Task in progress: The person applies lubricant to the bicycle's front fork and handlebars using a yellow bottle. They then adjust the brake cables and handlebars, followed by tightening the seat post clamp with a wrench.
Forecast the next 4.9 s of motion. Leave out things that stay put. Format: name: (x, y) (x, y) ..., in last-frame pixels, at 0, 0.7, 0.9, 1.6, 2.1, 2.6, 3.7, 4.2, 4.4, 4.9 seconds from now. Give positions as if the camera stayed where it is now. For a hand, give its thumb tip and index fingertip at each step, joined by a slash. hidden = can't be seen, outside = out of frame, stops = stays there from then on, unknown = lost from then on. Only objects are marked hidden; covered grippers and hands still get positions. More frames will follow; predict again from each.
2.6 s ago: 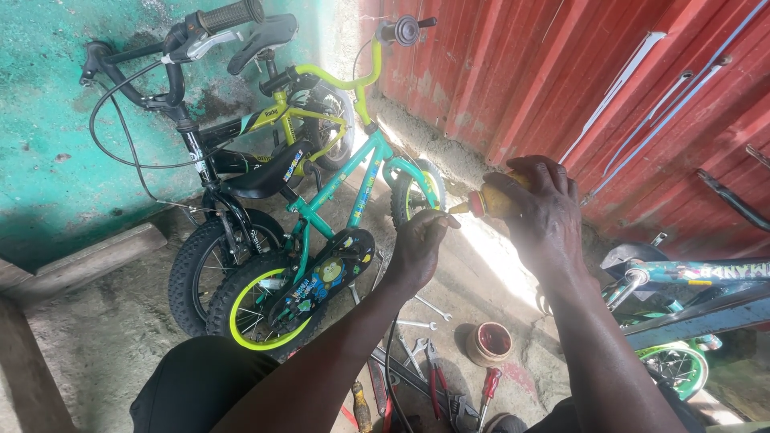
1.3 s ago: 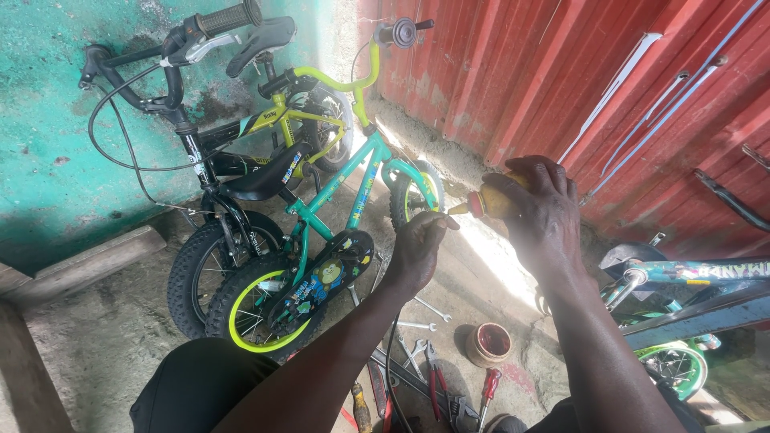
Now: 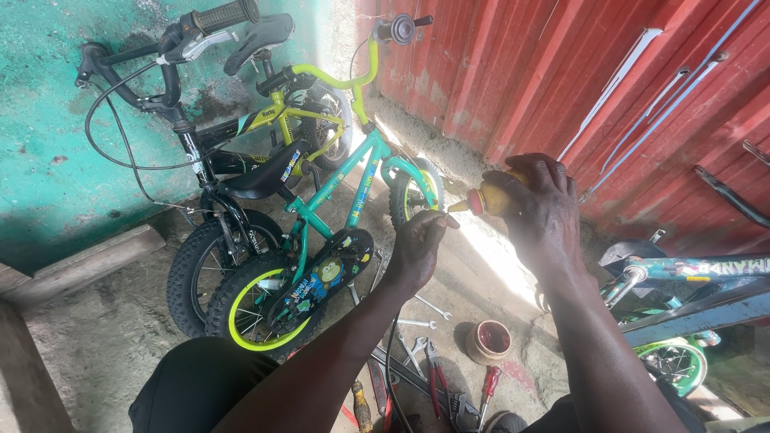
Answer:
yellow oil bottle with red cap: (496, 197) (512, 208) (554, 202) (551, 153) (508, 195) (512, 231) (506, 264) stops
black brake cable with inner wire: (390, 344) (405, 331) (383, 317) (415, 255) (488, 312) (478, 296) (412, 284) (405, 335) (402, 347) (376, 230)
left hand: (442, 220)/(456, 227) (428, 218)/(438, 210) (360, 193)/(369, 188) (410, 82)/(414, 78) (437, 217)/(446, 220) (451, 250)/(458, 255) (404, 218)/(414, 220) (413, 237)/(426, 243) (412, 234)/(424, 236) (376, 111)/(398, 104)
right hand: (497, 209)/(484, 181) (486, 224)/(489, 192) (502, 230)/(511, 195) (489, 222)/(484, 192) (462, 246)/(470, 231) (483, 272)/(496, 268) (455, 236)/(456, 226) (471, 233)/(466, 220) (465, 235)/(447, 222) (506, 137)/(493, 117)

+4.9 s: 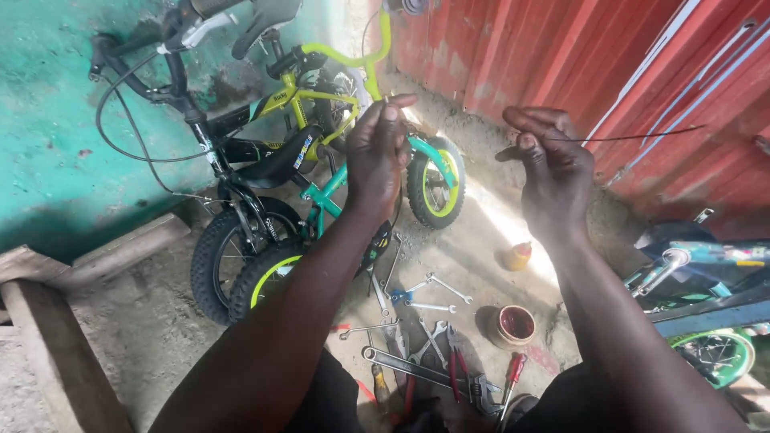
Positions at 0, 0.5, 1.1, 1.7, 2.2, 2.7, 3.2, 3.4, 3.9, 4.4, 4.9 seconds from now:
black brake cable with inner wire: (395, 223) (378, 252) (387, 254) (390, 257) (388, 263) (383, 260) (380, 263) (379, 266) (385, 260) (386, 258) (379, 262)
left hand: (391, 107)/(412, 98) (439, 155)/(450, 162) (421, 154)/(434, 160) (418, 157)/(431, 162) (422, 171)/(431, 174) (431, 178)/(438, 182) (435, 172)/(439, 182) (432, 190)/(442, 189) (423, 164)/(429, 169) (412, 170)/(421, 171) (434, 173)/(439, 183)
right hand: (520, 128)/(507, 108) (474, 155)/(476, 178) (513, 145)/(509, 139) (511, 146)/(504, 144) (506, 154)/(502, 151) (456, 171)/(453, 189) (464, 176)/(463, 170) (458, 179)/(459, 185) (468, 165)/(463, 160) (427, 170)/(425, 163) (458, 138)/(444, 143)

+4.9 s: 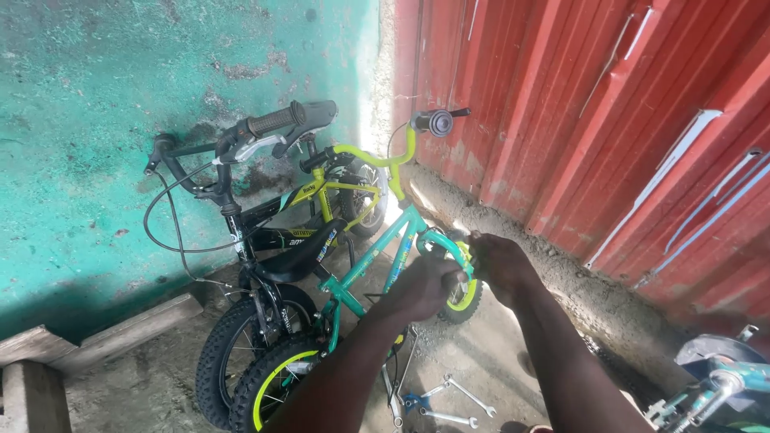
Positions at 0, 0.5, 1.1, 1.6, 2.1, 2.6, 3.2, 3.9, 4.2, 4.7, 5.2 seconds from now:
black brake cable with inner wire: (397, 361) (401, 353) (396, 352) (398, 359) (464, 312) (530, 333) (532, 355) (640, 331) (694, 358) (639, 161) (633, 192)
teal kids' bike with lime handlebars: (368, 274) (368, 274) (368, 274) (368, 274) (368, 274) (406, 299) (420, 333) (425, 330) (425, 319) (456, 301) (456, 301)
left hand: (457, 273)/(462, 281) (442, 252)/(433, 279) (438, 258)/(434, 262) (439, 242)/(428, 260) (367, 223)/(341, 211) (372, 279)/(360, 263) (398, 317)/(381, 300) (389, 322)/(375, 300) (399, 323)/(373, 295) (555, 177)/(557, 128) (533, 187)/(545, 183)
right hand: (480, 237)/(467, 240) (497, 207)/(485, 214) (478, 211)/(467, 209) (460, 219)/(455, 219) (480, 222)/(482, 219) (537, 215)/(534, 220) (597, 231)/(598, 244) (701, 217)/(691, 215) (740, 183)/(725, 183) (660, 166)/(653, 164) (678, 210)/(669, 197)

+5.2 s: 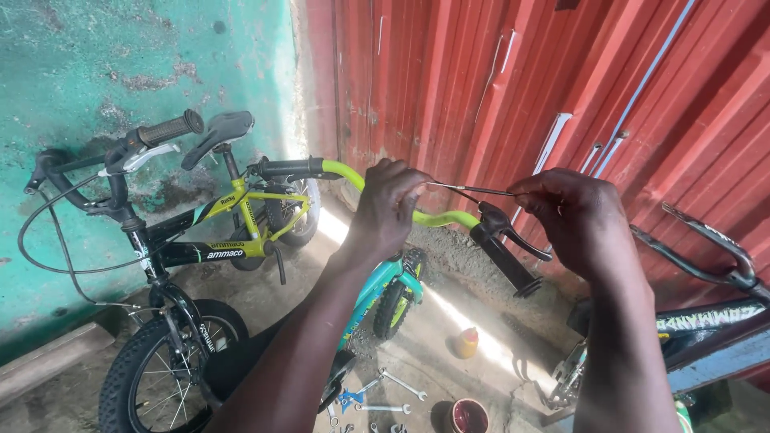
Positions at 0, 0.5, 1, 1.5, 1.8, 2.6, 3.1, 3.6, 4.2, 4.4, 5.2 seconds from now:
black brake cable with inner wire: (493, 191) (488, 193) (505, 176) (504, 166) (490, 163) (471, 147) (449, 171) (433, 198) (429, 201) (501, 263) (474, 258)
left hand: (419, 190)/(427, 187) (441, 184)/(447, 194) (438, 170)/(448, 172) (445, 154)/(444, 169) (442, 154)/(435, 167) (424, 169)/(428, 181) (423, 180)/(422, 188) (369, 207)/(364, 197) (380, 215)/(378, 209) (391, 212)/(386, 206) (380, 195)/(378, 199)
right hand: (525, 204)/(519, 194) (507, 198)/(499, 194) (529, 181)/(526, 175) (521, 170)/(515, 166) (519, 167)/(510, 166) (492, 146)/(483, 147) (460, 163)/(452, 168) (448, 191)/(440, 189) (441, 198)/(437, 198) (438, 192)/(433, 194) (431, 196)/(426, 201)

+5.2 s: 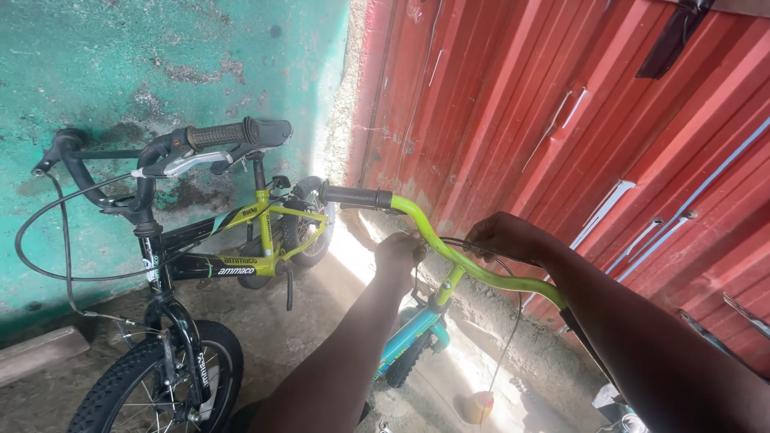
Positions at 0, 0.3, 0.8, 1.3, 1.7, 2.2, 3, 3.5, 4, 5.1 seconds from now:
black brake cable with inner wire: (516, 322) (527, 326) (514, 327) (479, 242) (499, 214) (528, 313) (454, 189) (518, 303) (535, 302) (527, 314)
left hand: (416, 232)/(415, 236) (426, 232)/(426, 234) (399, 219)/(407, 219) (406, 255)/(402, 262) (434, 264)/(441, 263) (417, 211)/(421, 206) (434, 174)/(444, 187) (392, 201)/(397, 196) (395, 199)/(400, 189) (397, 186)/(403, 183)
right hand: (475, 244)/(467, 248) (471, 238)/(467, 241) (471, 243)/(462, 247) (490, 244)/(492, 242) (507, 233)/(508, 226) (492, 201)/(482, 193) (469, 200)/(463, 190) (469, 192)/(461, 185) (455, 205)/(447, 197) (446, 202)/(440, 197)

